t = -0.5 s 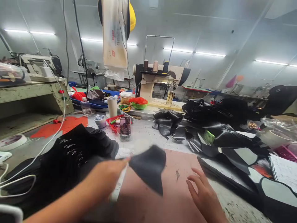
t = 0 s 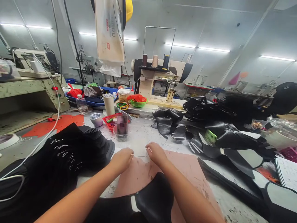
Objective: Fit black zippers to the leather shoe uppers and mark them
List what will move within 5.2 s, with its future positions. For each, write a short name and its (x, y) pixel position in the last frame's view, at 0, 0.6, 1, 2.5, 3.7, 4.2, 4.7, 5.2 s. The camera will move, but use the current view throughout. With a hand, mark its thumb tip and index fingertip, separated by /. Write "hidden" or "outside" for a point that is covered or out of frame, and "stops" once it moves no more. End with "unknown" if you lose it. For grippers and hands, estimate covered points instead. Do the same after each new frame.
white reinforcement patch: (141, 154) (147, 149) (149, 154) (153, 166) (157, 166) (180, 169) (175, 188) (164, 183)
white reinforcement patch: hidden hidden hidden hidden (149, 160) (142, 150) (140, 146) (140, 146)
left hand: (134, 155)/(134, 156) (138, 142)/(137, 143) (145, 157)/(140, 161) (140, 168)/(140, 169) (149, 147)/(146, 147) (138, 145)/(135, 143) (152, 161)/(152, 163) (154, 179)/(152, 176)
right hand: (148, 149)/(145, 149) (153, 143)/(154, 148) (160, 144)/(155, 149) (161, 160)/(161, 167) (166, 167)/(165, 168) (192, 176)/(189, 174) (187, 184)/(187, 181) (173, 183)/(172, 179)

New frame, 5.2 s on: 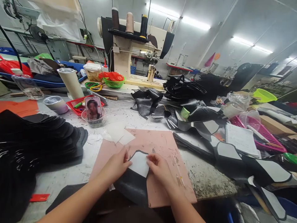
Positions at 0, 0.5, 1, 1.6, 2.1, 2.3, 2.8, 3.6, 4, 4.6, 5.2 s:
black leather shoe upper: (122, 186) (122, 186) (122, 186) (122, 186) (122, 186) (122, 186) (133, 178) (128, 188) stops
white reinforcement patch: (139, 164) (141, 162) (139, 162) (136, 167) (136, 167) (136, 167) (156, 168) (165, 168) (162, 166) stops
white reinforcement patch: (115, 131) (115, 131) (115, 131) (115, 131) (111, 139) (120, 140) (139, 148) (123, 157) (99, 197) (103, 197) (104, 185)
left hand: (129, 162)/(127, 160) (130, 161)/(128, 159) (129, 161)/(132, 160) (113, 163)/(113, 165) (106, 141)/(106, 140) (98, 151)/(104, 149) (113, 189)/(116, 186) (103, 196)/(107, 190) (92, 197)/(94, 192) (91, 201)/(85, 196) (97, 176)/(91, 177)
right hand: (147, 162)/(147, 158) (150, 159)/(152, 154) (148, 159)/(141, 156) (141, 165)/(140, 154) (113, 132)/(107, 130) (124, 133)/(119, 136) (148, 156)/(149, 153) (128, 166)/(127, 158) (110, 199)/(110, 189) (114, 193)/(105, 189) (114, 184)/(110, 179)

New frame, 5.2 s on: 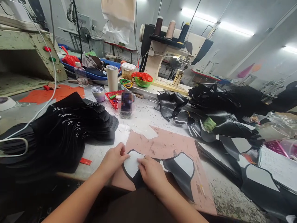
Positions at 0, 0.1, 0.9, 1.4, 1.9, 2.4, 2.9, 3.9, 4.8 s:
black leather shoe upper: (161, 167) (161, 167) (161, 167) (161, 167) (161, 167) (161, 167) (164, 165) (153, 114) (152, 114)
white reinforcement patch: (184, 164) (184, 164) (184, 164) (184, 164) (184, 164) (184, 164) (184, 158) (166, 119) (165, 119)
white reinforcement patch: (132, 164) (132, 163) (133, 163) (133, 164) (134, 163) (134, 163) (138, 163) (139, 104) (138, 103)
white reinforcement patch: hidden hidden hidden hidden hidden hidden hidden (138, 126) (132, 124)
left hand: (127, 155)/(124, 154) (127, 155)/(123, 155) (126, 156)/(123, 157) (122, 158)/(116, 160) (120, 171)/(123, 167) (130, 161)/(132, 158) (130, 165)/(132, 163) (133, 169)/(135, 168) (130, 134)/(133, 134)
right hand: (141, 165)/(136, 161) (140, 165)/(136, 161) (144, 162)/(138, 160) (147, 165)/(143, 160) (141, 175)/(136, 172) (144, 176)/(144, 178) (175, 172)/(165, 164) (145, 118)/(145, 114) (129, 127)/(131, 121)

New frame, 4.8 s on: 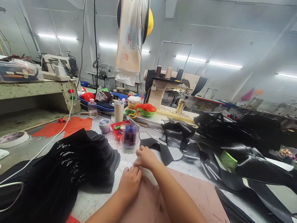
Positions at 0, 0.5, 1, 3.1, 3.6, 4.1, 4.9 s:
black leather shoe upper: hidden hidden hidden (60, 154) hidden hidden outside
white reinforcement patch: (138, 161) (137, 162) (138, 165) hidden hidden hidden outside
left hand: (136, 176)/(140, 175) (136, 176)/(140, 177) (136, 176)/(140, 177) (54, 136)/(50, 137) unknown
right hand: (135, 165)/(137, 157) (142, 158)/(138, 152) (138, 161)/(140, 159) unknown

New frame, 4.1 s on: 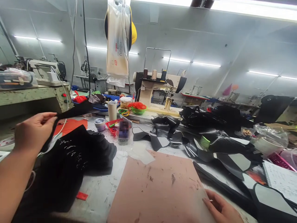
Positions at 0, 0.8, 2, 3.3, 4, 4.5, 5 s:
black leather shoe upper: hidden (145, 203) (145, 203) (150, 196) (159, 181) (150, 172) (150, 172)
white reinforcement patch: hidden (180, 200) (174, 190) (172, 190) (185, 173) (177, 170) (177, 170)
white reinforcement patch: hidden (143, 148) (143, 148) (143, 148) (143, 148) (136, 152) (139, 155)

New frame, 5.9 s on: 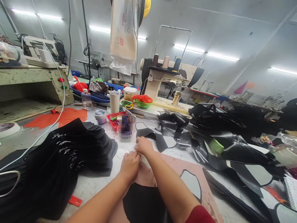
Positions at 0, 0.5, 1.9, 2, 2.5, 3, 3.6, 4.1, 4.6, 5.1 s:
black leather shoe upper: (159, 197) (159, 197) (159, 197) (159, 197) (159, 197) (159, 197) (159, 197) outside (183, 208) (202, 213)
white reinforcement patch: (191, 183) (191, 183) (191, 183) (191, 183) (191, 183) (191, 183) (191, 183) (199, 187) (197, 184) (202, 180)
white reinforcement patch: (142, 155) (160, 143) (139, 201) (139, 201) (140, 201) (140, 201) (139, 203) (151, 205) (139, 196) (145, 186)
left hand: (138, 160)/(139, 158) (142, 159)/(140, 157) (130, 193)/(130, 186) (130, 193)/(129, 187) (131, 192)/(130, 189) (129, 193)/(134, 189) (125, 191)/(128, 185) (148, 197)/(153, 188) outside/(177, 209) (170, 209)/(176, 210)
right hand: (134, 145)/(136, 142) (167, 138)/(167, 136) (148, 194)/(153, 201) (149, 194)/(154, 202) (150, 195)/(154, 198) (146, 202)/(148, 191) outside/(149, 206) (193, 201)/(186, 190) (193, 213)/(187, 199) (207, 219)/(204, 202)

